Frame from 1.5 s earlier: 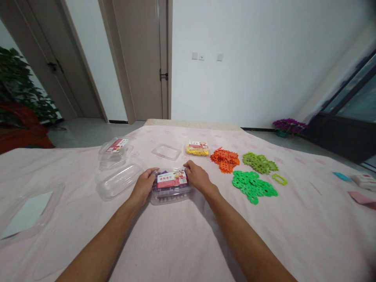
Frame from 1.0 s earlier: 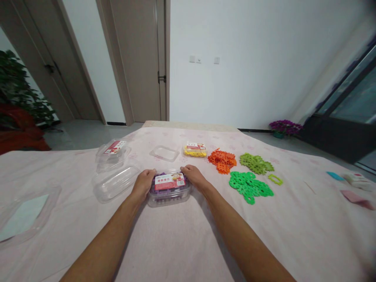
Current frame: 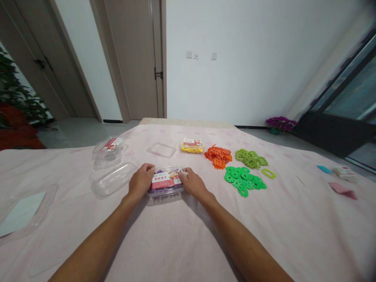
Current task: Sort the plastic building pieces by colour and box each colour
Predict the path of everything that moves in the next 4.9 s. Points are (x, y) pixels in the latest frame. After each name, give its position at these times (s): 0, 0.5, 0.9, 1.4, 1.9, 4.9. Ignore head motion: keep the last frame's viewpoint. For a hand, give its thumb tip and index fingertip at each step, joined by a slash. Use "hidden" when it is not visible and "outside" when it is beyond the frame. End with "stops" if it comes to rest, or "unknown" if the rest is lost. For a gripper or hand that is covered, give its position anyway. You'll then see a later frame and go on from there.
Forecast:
labelled clear box of purple pieces: (166, 183) (166, 185) (167, 183) (171, 177) (172, 162) (162, 144)
clear plastic box base: (161, 150) (161, 150) (161, 150) (161, 150) (161, 150) (184, 179)
left hand: (154, 168)/(154, 169) (159, 174)/(156, 171) (154, 169)/(153, 167) (159, 168)/(153, 161) (170, 170)/(168, 163) (164, 150)/(162, 144)
right hand: (180, 172)/(183, 172) (179, 174)/(182, 172) (179, 172)/(181, 177) (182, 169)/(184, 160) (174, 173)/(177, 160) (200, 184)/(195, 182)

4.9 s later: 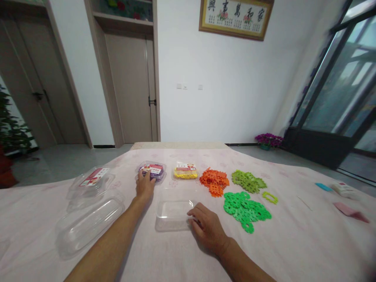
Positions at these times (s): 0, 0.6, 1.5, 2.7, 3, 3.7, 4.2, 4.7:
clear plastic box base: (176, 215) (177, 215) (172, 225) (178, 226) stops
bunch of bright green plastic pieces: (246, 210) (246, 210) (246, 210) (237, 209) (228, 202) (177, 219) stops
right hand: (194, 222)/(189, 219) (196, 217)/(192, 216) (228, 194)/(236, 186) (232, 202)/(234, 199) (222, 191)/(222, 188) (188, 209)/(180, 195) (231, 201)/(232, 187) (224, 216)/(222, 198)

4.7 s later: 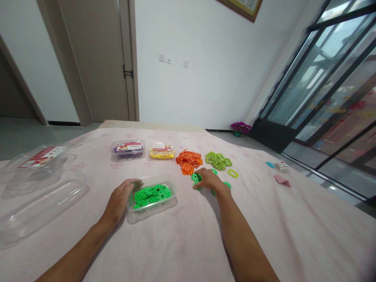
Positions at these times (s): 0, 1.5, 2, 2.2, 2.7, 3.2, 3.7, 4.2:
right hand: (195, 189)/(195, 175) (173, 178)/(171, 173) (213, 187)/(213, 172) (217, 200)/(214, 181) (172, 174)/(169, 166) (158, 181)/(154, 173) (168, 162)/(156, 156) (204, 178)/(201, 168)

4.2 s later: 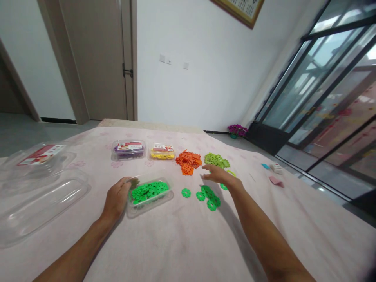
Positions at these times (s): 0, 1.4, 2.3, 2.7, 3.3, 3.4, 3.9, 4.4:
clear plastic box base: (149, 195) (146, 193) (143, 191) stops
left hand: (132, 182)/(137, 181) (128, 181)/(134, 180) (123, 180)/(130, 178) stops
right hand: (204, 178)/(201, 168) (195, 196)/(198, 180) (180, 191)/(181, 191) (173, 168)/(172, 169) (168, 165)/(167, 164) (178, 178)/(178, 170) (182, 211)/(180, 189) (171, 196)/(171, 191)

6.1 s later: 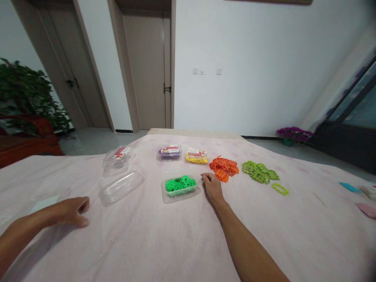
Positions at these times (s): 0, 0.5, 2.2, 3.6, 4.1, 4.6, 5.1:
plain clear plastic lid: (82, 239) hidden (181, 181) (180, 180) (181, 165) (180, 177) (181, 180)
right hand: (204, 176)/(201, 176) (206, 175)/(203, 174) (196, 179)/(194, 166) (195, 173)/(195, 166) (200, 167)/(199, 164) (199, 173)/(197, 168) (199, 178)/(195, 168)

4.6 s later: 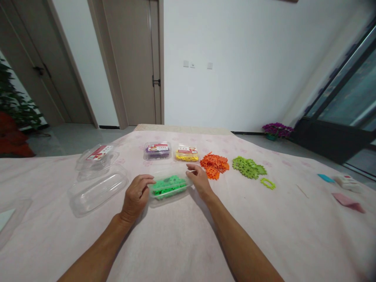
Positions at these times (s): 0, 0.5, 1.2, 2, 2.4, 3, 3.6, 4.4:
clear plastic box base: (169, 189) (169, 189) (169, 188) (170, 188) (174, 184) (173, 179) (177, 177) (156, 161)
bunch of bright green plastic pieces: (169, 186) (169, 186) (169, 186) (170, 186) (173, 182) (173, 178) (177, 175) (156, 159)
plain clear plastic lid: (167, 178) (168, 182) (169, 182) (170, 182) (173, 177) (171, 172) (177, 171) (156, 156)
left hand: (146, 187)/(155, 185) (151, 178)/(150, 173) (154, 178)/(153, 175) (160, 176)/(157, 171) (161, 175)/(162, 175) unknown
right hand: (189, 172)/(187, 166) (189, 177)/(185, 166) (184, 171)/(182, 172) (186, 171)/(184, 172) (194, 168)/(189, 169) (197, 167)/(185, 167) (192, 170)/(188, 169) (188, 168)/(179, 167)

